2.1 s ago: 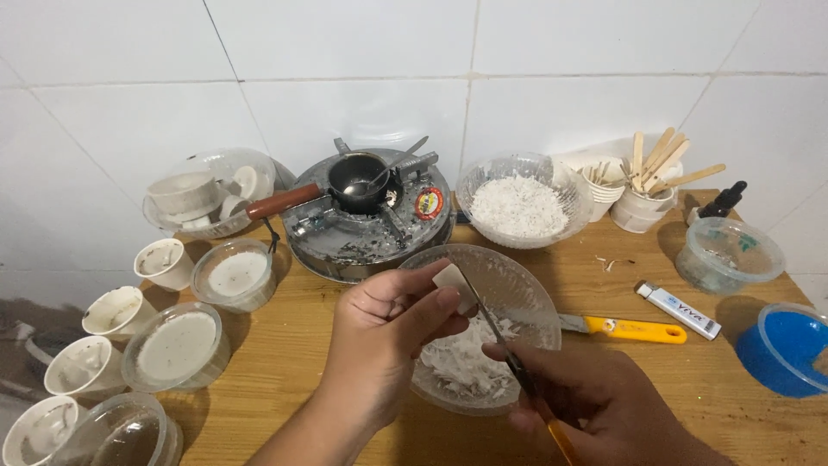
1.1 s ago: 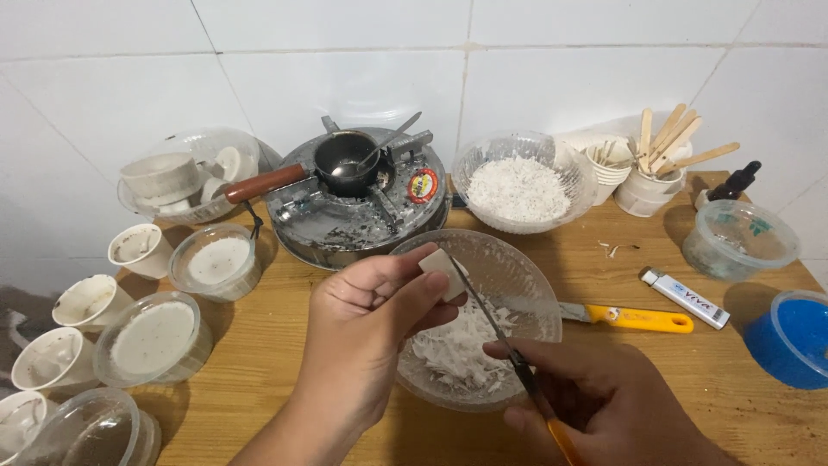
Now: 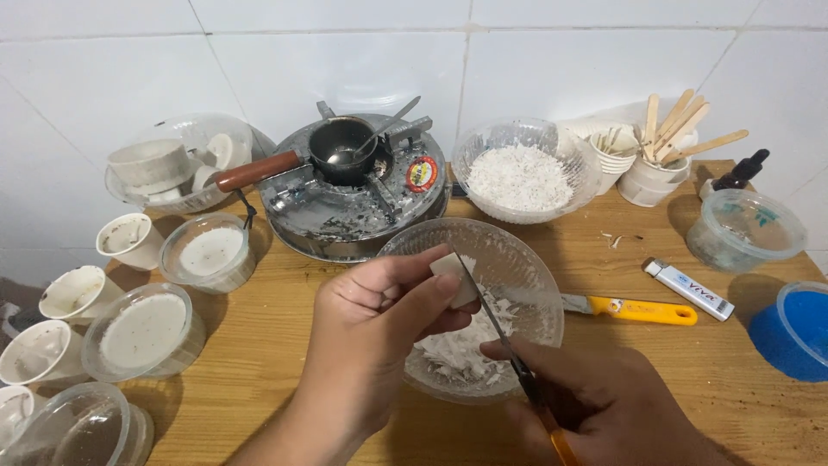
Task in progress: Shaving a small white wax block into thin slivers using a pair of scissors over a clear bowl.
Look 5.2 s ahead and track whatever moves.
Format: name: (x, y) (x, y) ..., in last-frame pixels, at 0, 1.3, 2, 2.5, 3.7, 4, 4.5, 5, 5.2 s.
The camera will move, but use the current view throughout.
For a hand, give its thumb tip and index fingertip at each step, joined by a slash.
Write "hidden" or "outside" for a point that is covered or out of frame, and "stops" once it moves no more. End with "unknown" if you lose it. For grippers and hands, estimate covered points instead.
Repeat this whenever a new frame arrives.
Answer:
left hand: (449, 281)/(453, 258) (444, 279)/(447, 251) (446, 281)/(449, 255) (435, 270)/(441, 249) (447, 280)/(452, 259) stops
right hand: (513, 406)/(488, 357) (504, 407)/(481, 367) (505, 407)/(485, 371) (515, 405)/(487, 360) (499, 411)/(480, 367) (506, 407)/(487, 371) (504, 410)/(485, 375) (507, 409)/(486, 380) (502, 405)/(487, 382)

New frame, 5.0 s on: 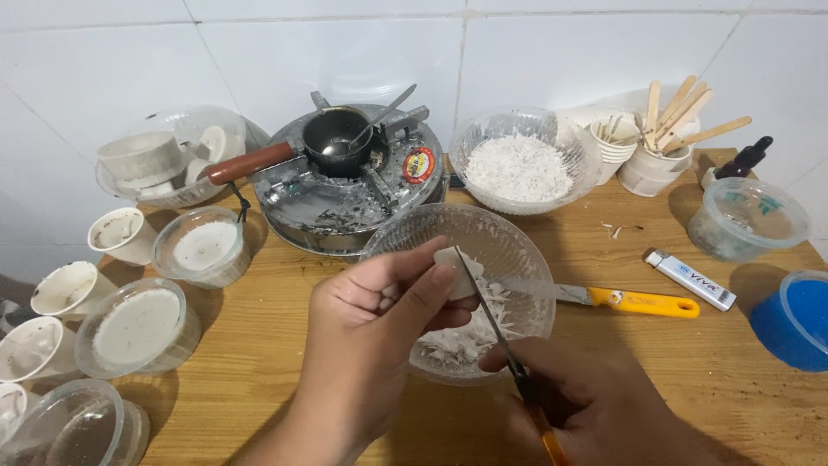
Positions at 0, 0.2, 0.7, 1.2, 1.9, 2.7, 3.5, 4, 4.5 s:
right hand: (507, 401)/(486, 372) (502, 398)/(486, 375) (503, 401)/(489, 381) (488, 415)/(479, 370) (487, 416)/(476, 364) (496, 401)/(487, 375) (491, 392)/(494, 393) (492, 401)/(489, 380) (486, 405)/(489, 379)

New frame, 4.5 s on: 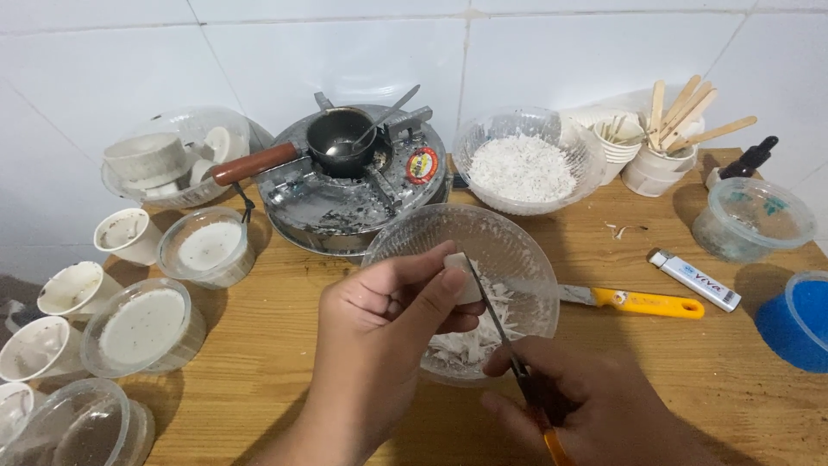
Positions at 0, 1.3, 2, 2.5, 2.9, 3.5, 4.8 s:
right hand: (488, 405)/(491, 379) (485, 408)/(491, 380) (482, 405)/(494, 388) (494, 397)/(504, 390) (484, 415)/(494, 383) (479, 427)/(492, 378) (485, 412)/(500, 384)

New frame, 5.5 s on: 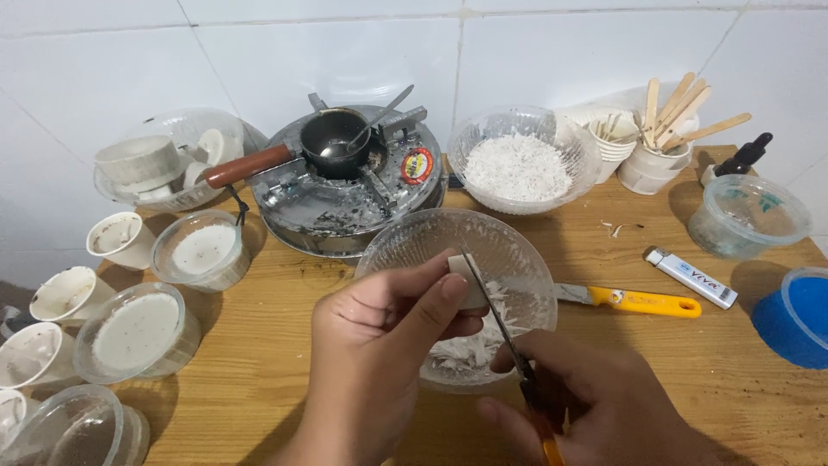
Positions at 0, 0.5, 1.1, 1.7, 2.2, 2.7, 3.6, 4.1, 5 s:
small white wax block: (467, 280) (469, 278) (465, 277) (455, 267) (455, 270) (457, 271) (463, 280) stops
left hand: (458, 290)/(460, 264) (458, 296)/(459, 269) (459, 290)/(461, 272) (445, 284)/(444, 264) (447, 283)/(449, 262) (449, 286)/(451, 269) (459, 292)/(461, 274) (453, 289)/(456, 270) (454, 295)/(456, 282)
right hand: (485, 409)/(499, 376) (485, 409)/(498, 371) (507, 398)/(500, 384) (510, 399)/(504, 393) (492, 415)/(503, 399) (516, 404)/(516, 405) (521, 415)/(529, 418) (501, 407)/(516, 406) (521, 408)/(527, 416)

